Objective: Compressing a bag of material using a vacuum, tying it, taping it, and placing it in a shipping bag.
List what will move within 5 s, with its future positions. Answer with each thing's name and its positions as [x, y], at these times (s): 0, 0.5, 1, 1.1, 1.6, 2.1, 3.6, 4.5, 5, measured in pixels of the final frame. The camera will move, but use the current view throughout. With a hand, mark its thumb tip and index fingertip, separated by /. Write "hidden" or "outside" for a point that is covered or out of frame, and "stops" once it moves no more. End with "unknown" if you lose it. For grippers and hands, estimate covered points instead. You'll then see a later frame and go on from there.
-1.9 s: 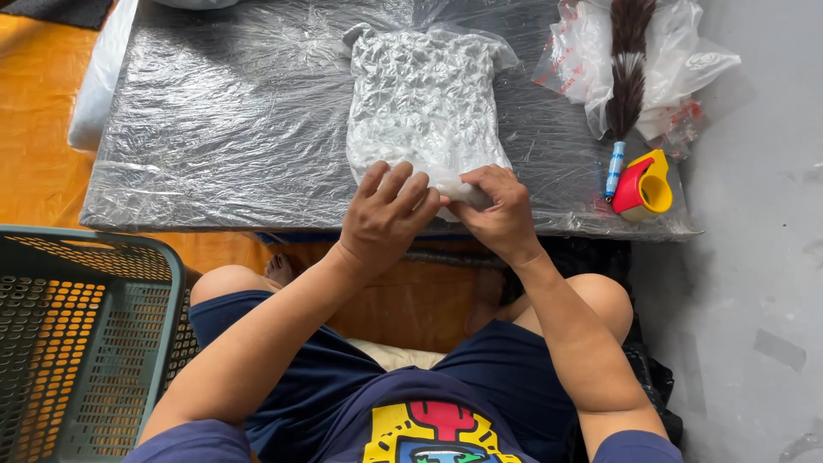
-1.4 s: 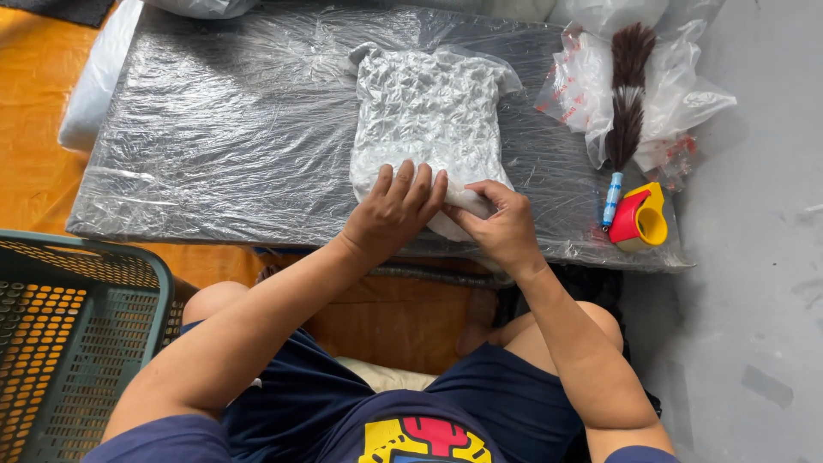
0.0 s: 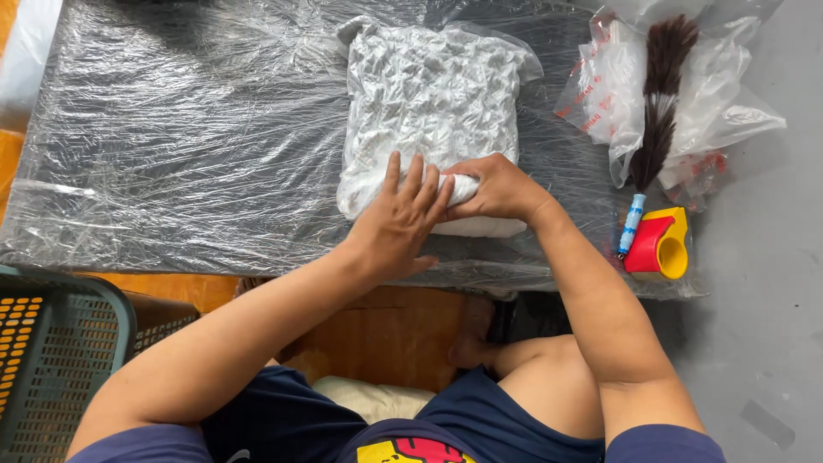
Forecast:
white pillow in clear plastic bag: [435, 129] [433, 123] [436, 150] [435, 179] [434, 190] [437, 175] [447, 129] [435, 154] [447, 194]
left hand: [431, 263]/[450, 182] [420, 222]/[438, 156] [435, 246]/[448, 180] [431, 276]/[442, 216] [440, 263]/[423, 209] [458, 190]/[437, 161] [475, 73]/[438, 70] [461, 175]/[425, 124] [439, 270]/[440, 177]
right hand: [440, 223]/[437, 184] [432, 221]/[447, 139] [459, 250]/[475, 173] [452, 280]/[470, 209] [454, 278]/[447, 196] [468, 231]/[447, 180] [454, 68]/[460, 53] [448, 142]/[475, 130] [441, 238]/[475, 204]

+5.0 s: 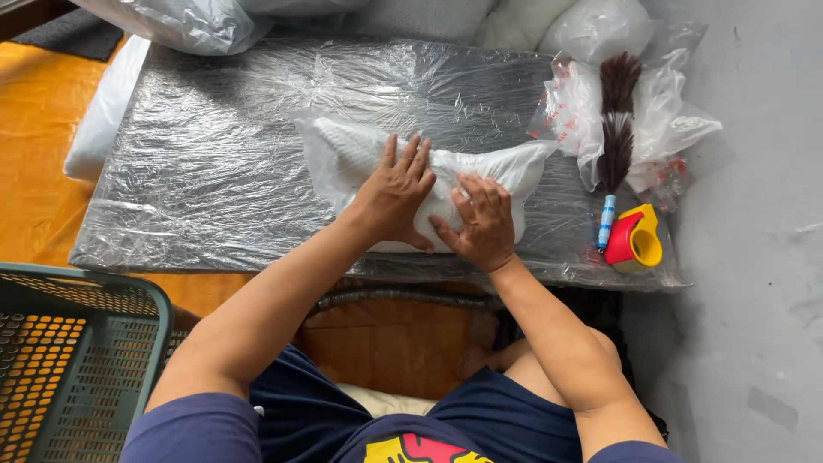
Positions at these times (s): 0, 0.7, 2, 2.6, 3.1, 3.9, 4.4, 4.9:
white pillow in clear plastic bag: [431, 186] [436, 204] [436, 175] [442, 180] [442, 182] [438, 188] [429, 188] [428, 189]
red and yellow tape dispenser: [634, 239] [634, 239] [634, 239] [636, 232] [719, 197] [532, 116] [501, 130] [513, 128]
left hand: [429, 254]/[425, 175] [423, 260]/[426, 211] [436, 228]/[459, 170] [443, 208]/[461, 185] stops
right hand: [428, 222]/[454, 193] [452, 264]/[455, 189] [463, 231]/[465, 170] [607, 241]/[630, 242] [762, 187]/[735, 186] [575, 84]/[557, 83] [540, 95]/[522, 103] [549, 109]/[534, 106]

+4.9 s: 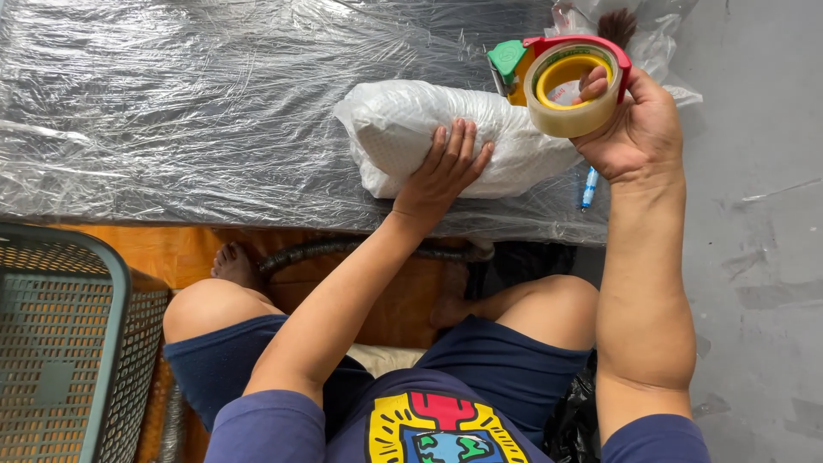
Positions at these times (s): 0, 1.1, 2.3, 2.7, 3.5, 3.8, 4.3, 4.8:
white pillow in clear plastic bag: [453, 141] [443, 141] [456, 132] [451, 123] [459, 119] [459, 127] [466, 142] [459, 134]
red and yellow tape dispenser: [567, 85] [506, 111] [501, 109] [499, 136] [488, 258] [477, 261] [458, 273] [566, 261]
left hand: [464, 164]/[490, 144] [470, 165]/[485, 140] [461, 145]/[468, 120] [461, 140]/[464, 113] [445, 145]/[459, 99] [451, 194]/[462, 108] [458, 209]/[471, 125] [455, 199]/[466, 112]
right hand: [613, 68]/[593, 62] [527, 73]/[502, 93] [509, 90]/[503, 110] [488, 131]/[481, 148] [496, 294]/[489, 283] [487, 281]/[479, 277] [466, 289]/[462, 287] [571, 298]/[576, 291]

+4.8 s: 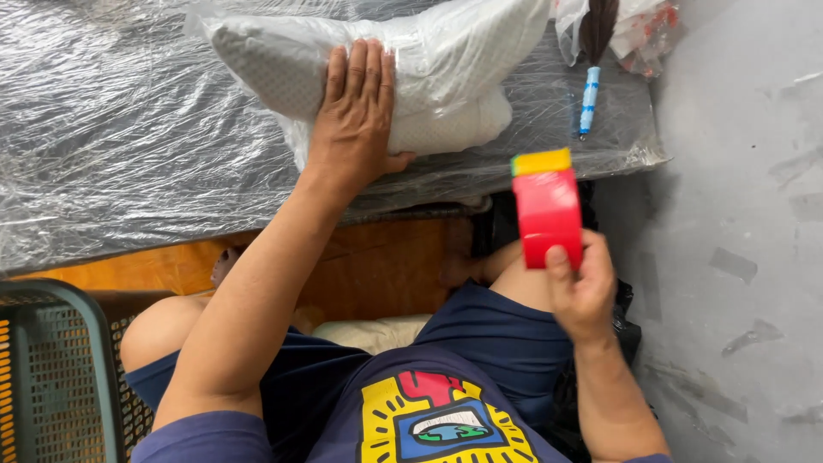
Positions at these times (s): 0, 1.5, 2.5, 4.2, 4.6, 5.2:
white pillow in clear plastic bag: [392, 80] [399, 80] [410, 96] hidden hidden [307, 164]
red and yellow tape dispenser: [547, 208] [553, 125] stops
black plastic shipping bag: hidden hidden hidden [596, 332] [586, 302] outside
left hand: [411, 158]/[390, 50] [412, 155]/[393, 54] [402, 166]/[401, 74] unknown
right hand: [556, 252]/[567, 239] [412, 203]/[399, 168] [410, 26]/outside [542, 321]/[558, 321] [605, 309]/[617, 307] [441, 94]/[435, 89]

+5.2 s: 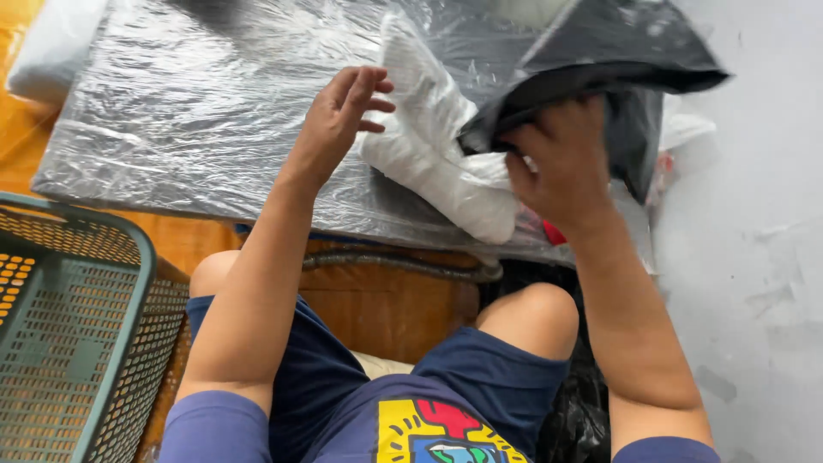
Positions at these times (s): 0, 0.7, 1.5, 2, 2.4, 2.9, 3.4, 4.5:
white pillow in clear plastic bag: [437, 141] [437, 141] [437, 141] [450, 145] [463, 132] [469, 256] [422, 255] [431, 196]
black plastic shipping bag: [604, 84] [313, 69] [337, 105] [286, 69] [304, 112] [311, 128] [298, 115] [373, 38]
left hand: [369, 75]/[388, 73] [272, 56]/[239, 16] [320, 123]/[311, 136] [212, 33]/[218, 40] [299, 64]/[287, 53] [350, 105]/[333, 96] [351, 141]/[350, 130] [392, 144]/[403, 129]
right hand: [514, 145]/[512, 140] [380, 86]/[383, 100] [407, 72]/[410, 2] [420, 184]/[447, 77] [464, 172]/[508, 65] [531, 303]/[511, 181] [470, 255]/[438, 181] [443, 202]/[517, 97]

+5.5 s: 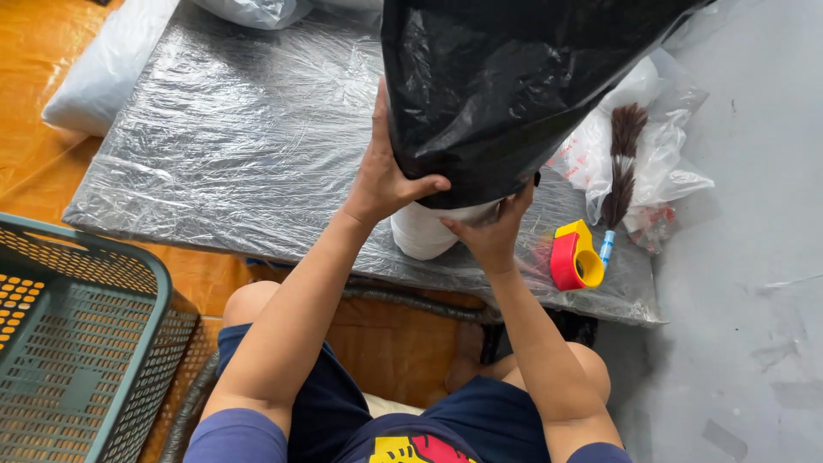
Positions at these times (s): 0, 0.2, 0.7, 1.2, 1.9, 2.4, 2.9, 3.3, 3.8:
white pillow in clear plastic bag: [431, 229] [449, 226] [457, 242] [438, 245] [444, 251] [431, 253] [452, 241] [452, 219] [460, 221]
black plastic shipping bag: [495, 90] [491, 100] [518, 113] [496, 129] [481, 140] [478, 145] [452, 125] [442, 132] [445, 134]
left hand: [451, 184]/[380, 78] [454, 185]/[388, 87] [464, 219]/[404, 112] [446, 214]/[409, 115] [460, 229]/[401, 149] [438, 237]/[395, 162] [406, 167]/[373, 161] [423, 180]/[378, 176] [482, 251]/[405, 192]
right hand: [445, 219]/[531, 170] [488, 230]/[536, 176] [485, 212]/[525, 164] [507, 212]/[538, 155] [540, 161]/[517, 152] [529, 189]/[502, 180] [506, 175]/[476, 181] [505, 187]/[481, 191] [508, 196]/[496, 199]

